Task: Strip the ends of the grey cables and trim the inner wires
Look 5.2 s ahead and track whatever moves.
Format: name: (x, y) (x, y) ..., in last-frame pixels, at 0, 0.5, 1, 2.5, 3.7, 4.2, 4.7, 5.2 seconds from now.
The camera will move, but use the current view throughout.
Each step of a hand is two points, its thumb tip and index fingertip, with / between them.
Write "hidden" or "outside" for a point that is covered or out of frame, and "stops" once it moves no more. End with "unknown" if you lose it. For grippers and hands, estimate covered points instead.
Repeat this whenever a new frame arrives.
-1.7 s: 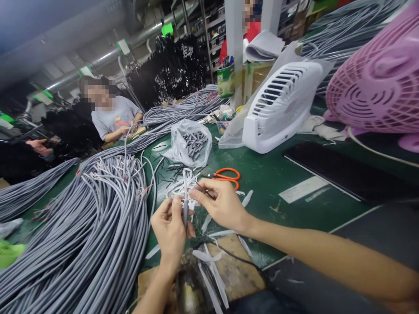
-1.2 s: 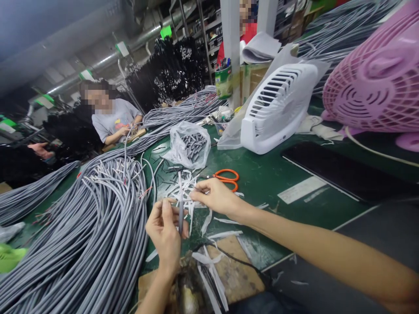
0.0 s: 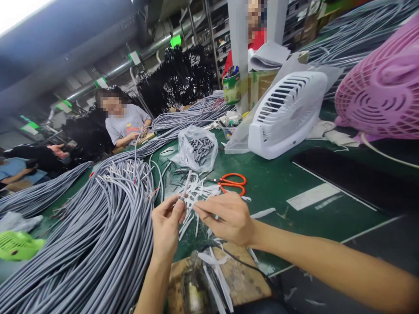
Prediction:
grey cable: (183, 201) (173, 206) (197, 201) (191, 197) (191, 198) (184, 209) (189, 211) (196, 214)
left hand: (184, 197)/(184, 196) (180, 210)/(176, 207) (202, 203)/(202, 196) (190, 201)/(189, 192) (186, 200)/(193, 198) (189, 205)/(192, 217) (189, 207)/(196, 205) (201, 211)/(205, 221)
right hand: (199, 209)/(194, 215) (212, 173)/(211, 180) (200, 186)/(196, 192) (198, 195)/(205, 218) (208, 187)/(203, 189) (201, 203)/(202, 205) (204, 199)/(203, 206) (209, 191)/(207, 196)

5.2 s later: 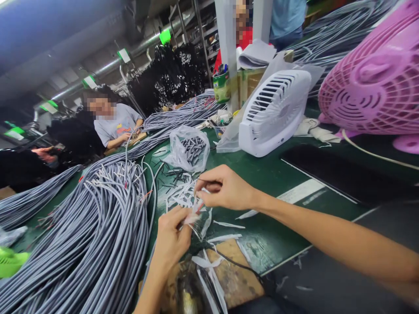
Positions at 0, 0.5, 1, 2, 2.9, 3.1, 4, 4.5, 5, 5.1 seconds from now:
orange-handled scissors: (225, 178) (225, 178) (225, 178) (225, 178) (225, 178) (209, 185) (192, 185) (188, 221) (191, 218) hidden
grey cable: (188, 218) (174, 201) (182, 203) (178, 211) (170, 226) (171, 222) (171, 211) (161, 216) (168, 216) (167, 216)
left hand: (193, 215)/(198, 224) (174, 201)/(180, 195) (186, 205)/(186, 200) (177, 202)/(178, 201) (163, 194)/(165, 202) (162, 195)/(165, 204) (170, 203)/(165, 194) (163, 215)/(160, 224) (170, 220)/(172, 229) (170, 215)/(170, 221)
right hand: (200, 194)/(198, 199) (186, 195)/(187, 189) (187, 204)/(185, 199) (186, 223)/(194, 234) (204, 230)/(206, 225) (223, 190)/(217, 192) (191, 183)/(200, 182) (183, 225)/(206, 216) (183, 223)/(214, 212) (181, 223)/(214, 212)

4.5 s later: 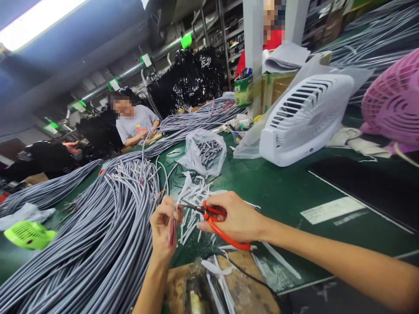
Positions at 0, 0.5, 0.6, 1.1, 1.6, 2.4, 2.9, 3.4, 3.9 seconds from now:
orange-handled scissors: (215, 219) (218, 219) (218, 219) (220, 220) (222, 204) (218, 194) (219, 192) (218, 203) (213, 208)
grey cable: (176, 214) (182, 215) (181, 215) (184, 217) (198, 207) (198, 210) (198, 210) (181, 204) (184, 209)
left hand: (179, 213)/(175, 221) (185, 219)/(186, 228) (185, 214)/(185, 219) (186, 221)/(188, 229) (206, 208)/(203, 198) (202, 203)/(201, 205) (198, 203)/(195, 203) (184, 203)/(178, 192) (183, 205)/(182, 203)
right hand: (197, 225)/(220, 221) (197, 224)/(230, 217) (196, 223)/(229, 217) (199, 229)/(228, 220) (203, 203)/(211, 203) (200, 202)/(211, 195) (200, 199)/(213, 193) (201, 204)/(217, 200) (196, 211)/(217, 211)

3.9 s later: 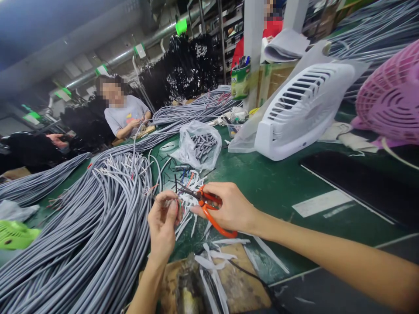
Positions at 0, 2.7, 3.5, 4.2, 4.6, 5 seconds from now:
orange-handled scissors: (208, 205) (240, 184) stops
grey cable: (177, 205) (160, 192) (162, 203) (155, 189) stops
grey cable: hidden hidden hidden hidden outside (187, 217)
left hand: (176, 202)/(175, 200) outside (150, 215)/(154, 214) unknown
right hand: (189, 208)/(212, 207) (214, 226)/(214, 228) (224, 221)/(212, 219) (229, 209)/(214, 200) (197, 230)/(197, 231) (210, 187)/(202, 198)

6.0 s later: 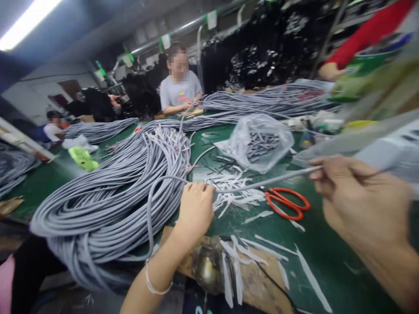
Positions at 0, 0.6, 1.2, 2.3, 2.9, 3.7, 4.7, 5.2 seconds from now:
grey cable: (252, 186) (212, 162) (224, 170) (250, 194) (244, 188) (243, 192) stops
left hand: (210, 195)/(215, 195) (205, 142)/(198, 141) (222, 183)/(221, 187) (253, 196)/(255, 195) (249, 191)/(249, 188) (246, 193)/(246, 195) stops
right hand: (314, 155)/(315, 166) (271, 173)/(272, 178) (266, 186)/(252, 183) (271, 173)/(266, 182) (263, 186)/(256, 196) (257, 188)/(253, 202) (264, 189)/(257, 198) (260, 193)/(253, 202)

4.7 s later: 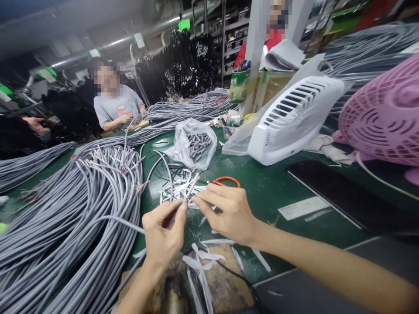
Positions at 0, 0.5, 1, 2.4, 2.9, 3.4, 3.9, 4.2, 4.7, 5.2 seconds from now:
grey cable: (185, 201) (186, 203) (185, 203) (172, 192) (181, 200) (182, 200) (185, 201) (184, 199) (185, 200) (184, 203)
left hand: (185, 206)/(189, 208) (187, 206)/(190, 207) (182, 204)/(189, 198) (177, 187)/(177, 196) (184, 197)/(181, 212) (185, 198)/(178, 217) (189, 198)/(183, 213) (191, 199)/(185, 211) (190, 199)/(185, 211) (190, 199)/(187, 208)
right hand: (196, 196)/(196, 204) (194, 201)/(194, 210) (194, 199)/(195, 212) (194, 228)/(192, 234) (191, 197)/(190, 206) (193, 197)/(193, 205) (192, 200)/(190, 207) (192, 195)/(192, 208) stops

